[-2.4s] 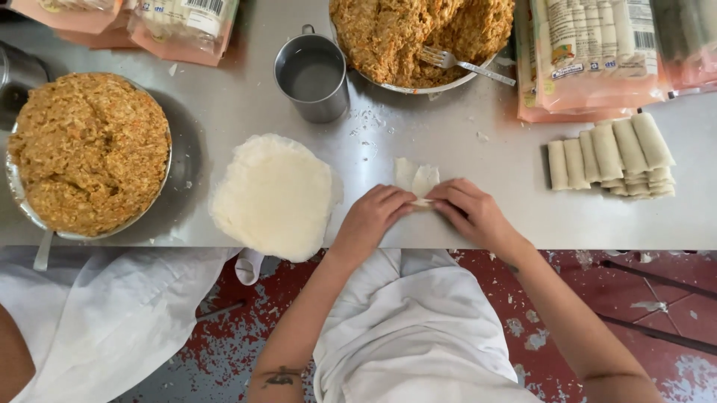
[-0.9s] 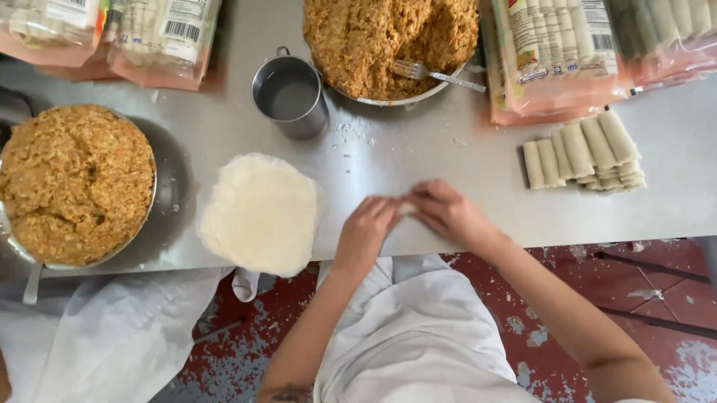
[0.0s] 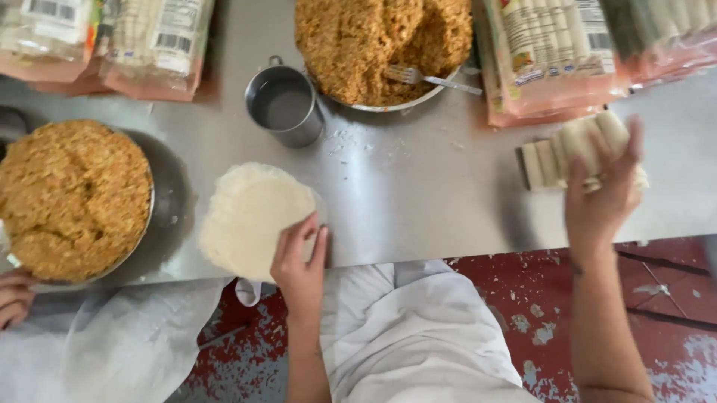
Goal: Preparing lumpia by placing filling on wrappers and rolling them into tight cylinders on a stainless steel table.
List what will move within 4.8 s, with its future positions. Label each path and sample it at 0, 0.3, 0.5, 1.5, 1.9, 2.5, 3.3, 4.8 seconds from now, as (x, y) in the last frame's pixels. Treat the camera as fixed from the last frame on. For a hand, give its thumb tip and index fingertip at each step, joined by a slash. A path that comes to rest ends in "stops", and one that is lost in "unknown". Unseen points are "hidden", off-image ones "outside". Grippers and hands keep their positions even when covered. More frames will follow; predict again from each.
lumpia wrapper: hidden (275, 217) (283, 221) (356, 227) (365, 226) (378, 218) (384, 218) (346, 290)
left hand: (324, 231)/(314, 217) (297, 236)/(296, 229) (307, 232)/(310, 226) (360, 250)/(369, 250) (377, 257)/(388, 261) (388, 256)/(394, 254) (407, 220)/(388, 200) (365, 312)/(350, 298)
right hand: (584, 152)/(639, 125) (561, 152)/(587, 136) (381, 242)/(378, 218) (404, 231)/(400, 225) (403, 245)/(401, 226) (427, 226)/(417, 212) (410, 228)/(416, 210) (357, 308)/(354, 284)

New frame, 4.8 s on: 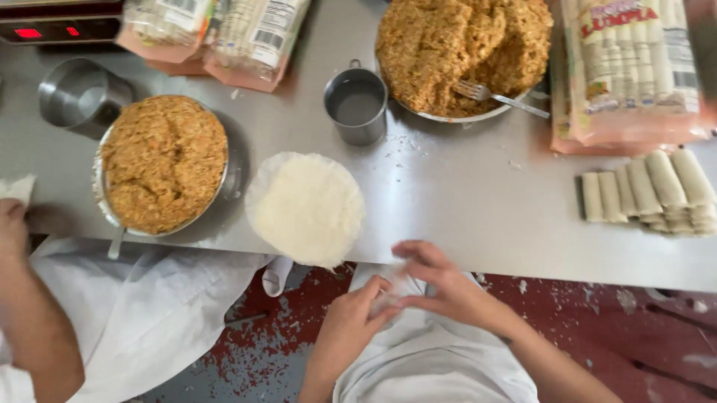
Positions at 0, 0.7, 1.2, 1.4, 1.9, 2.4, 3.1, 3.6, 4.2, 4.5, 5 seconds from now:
lumpia wrapper: (389, 287) (448, 215) (435, 225) (443, 222) (446, 227) (448, 233) stops
metal fork: (495, 97) (495, 97) (495, 97) (495, 97) (495, 97) (490, 101) (477, 109) (484, 207) (468, 248) (501, 151) (490, 98)
left hand: (404, 311)/(391, 295) (457, 257)/(450, 230) (459, 273)/(480, 242) (482, 304)/(493, 252) (458, 265)/(405, 216) (445, 238)/(429, 211) (472, 259)/(464, 221) (435, 259)/(424, 224) (437, 277)/(424, 233) (432, 256)/(422, 254) (447, 258)/(448, 228)
right hand: (398, 305)/(397, 282) (463, 179)/(459, 164) (334, 138)/(353, 126) (385, 134)/(391, 107) (413, 231)/(396, 200) (496, 121)/(521, 112) (485, 117)/(472, 113) (500, 212)/(486, 206) (473, 251)/(473, 250) (507, 163)/(505, 160) (451, 250)/(444, 221)

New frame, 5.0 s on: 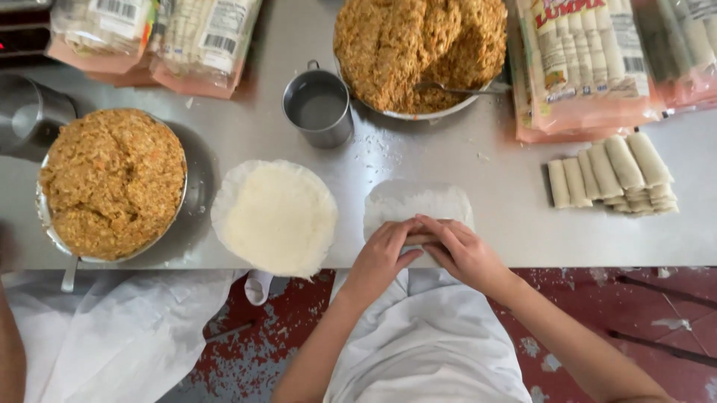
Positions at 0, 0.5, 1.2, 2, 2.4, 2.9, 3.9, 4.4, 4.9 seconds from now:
lumpia wrapper: (419, 227) (418, 218) (415, 214) (414, 212) (417, 202) (410, 190) (426, 234) (653, 156) (647, 157)
left hand: (423, 253)/(421, 223) (393, 222)/(400, 217) (410, 235)/(408, 228) (407, 218)/(409, 207) (408, 214)/(410, 200) (400, 199)/(401, 180) (419, 244)/(416, 226) (340, 238)/(333, 220) (308, 226)/(292, 224)
right hand: (425, 245)/(417, 216) (446, 214)/(446, 213) (435, 226)/(453, 223) (427, 215)/(428, 209) (425, 209)/(423, 196) (420, 194)/(416, 180) (426, 245)/(424, 220) (620, 175)/(708, 140) (448, 222)/(454, 203)

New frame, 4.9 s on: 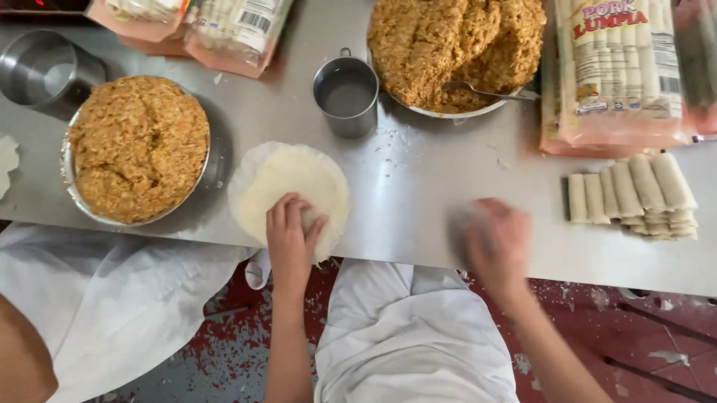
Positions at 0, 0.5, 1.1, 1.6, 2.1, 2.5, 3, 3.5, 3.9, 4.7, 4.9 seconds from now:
lumpia wrapper: (288, 199) (422, 277) (437, 217) (433, 229) (439, 223) stops
metal fork: (479, 92) (479, 92) (479, 92) (479, 92) (479, 92) (479, 92) (463, 86) (453, 102) (462, 228) (464, 239) (482, 242)
left hand: (326, 213)/(309, 209) (399, 267)/(397, 217) (445, 232)/(407, 181) (458, 275)/(467, 255) (451, 261)/(410, 208) (453, 265)/(406, 209) (436, 223)/(412, 191) (434, 222)/(411, 192) (433, 266)/(416, 215) (411, 253)/(423, 223) (414, 256)/(421, 224)
right hand: (465, 224)/(473, 205) (445, 241)/(443, 246) (459, 190)/(459, 175) (325, 123)/(343, 113) (468, 188)/(460, 154) (412, 216)/(398, 185) (475, 102)/(467, 107) (457, 112)/(451, 105) (471, 232)/(463, 236) (473, 241)/(474, 240) (488, 248)/(489, 247)

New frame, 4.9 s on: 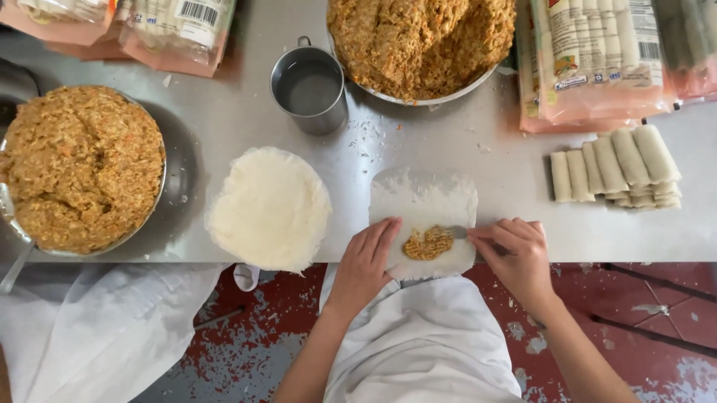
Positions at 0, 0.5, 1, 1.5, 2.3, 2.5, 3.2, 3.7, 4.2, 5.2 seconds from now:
lumpia wrapper: (423, 223) (423, 224) (419, 211) (422, 220) (424, 216) (429, 215) (419, 210) (417, 204) (416, 196) (412, 163)
metal fork: (466, 233) (445, 198) (457, 82) stops
left hand: (398, 254)/(402, 222) (400, 259)/(396, 231) (427, 234)/(421, 212) (395, 234)/(402, 231) (383, 245)/(372, 244) (406, 244)/(402, 236) (427, 246)/(425, 217) (410, 219)/(409, 205) (405, 198)/(410, 188) (401, 165)/(401, 157)
right hand: (472, 239)/(473, 237) (459, 208)/(465, 226) (432, 220)/(431, 209) (468, 227)/(455, 225) (464, 232)/(486, 223) (460, 228)/(473, 229) (428, 240)/(422, 233) (438, 215)/(433, 207) (429, 190)/(425, 184) (416, 168)/(415, 157)

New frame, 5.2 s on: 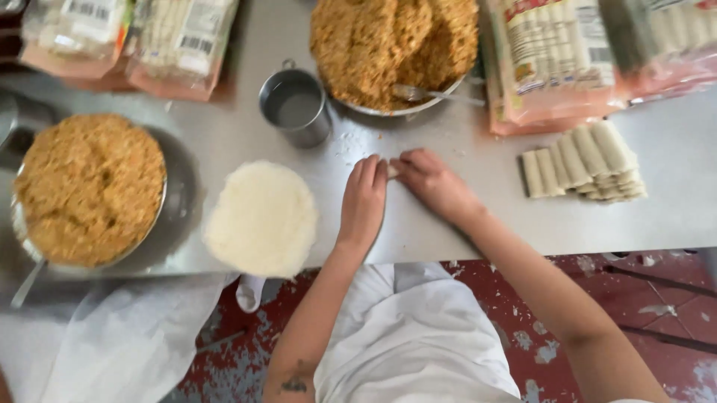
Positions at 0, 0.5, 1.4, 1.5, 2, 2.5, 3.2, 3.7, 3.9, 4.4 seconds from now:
lumpia wrapper: (393, 170) (395, 196) (412, 237) (414, 248) (495, 175) (489, 186) stops
stack of round wrappers: (261, 219) (261, 219) (261, 219) (261, 219) (261, 216) (263, 219) (343, 220) stops
left hand: (384, 173)/(383, 166) (391, 204)/(390, 189) (402, 242)/(404, 227) (402, 246)/(404, 241) (296, 224)/(293, 224) (301, 213)/(297, 218) (374, 243)/(378, 241) (380, 242)/(379, 242) (384, 243)/(383, 243) (381, 240)/(376, 242)
right hand: (397, 174)/(395, 164) (406, 204)/(400, 192) (419, 252)/(406, 222) (428, 258)/(410, 237) (465, 195)/(484, 176) (369, 241)/(360, 234) (387, 229)/(384, 223) (388, 243)/(389, 226) (385, 245)/(390, 224) (393, 245)/(396, 223)

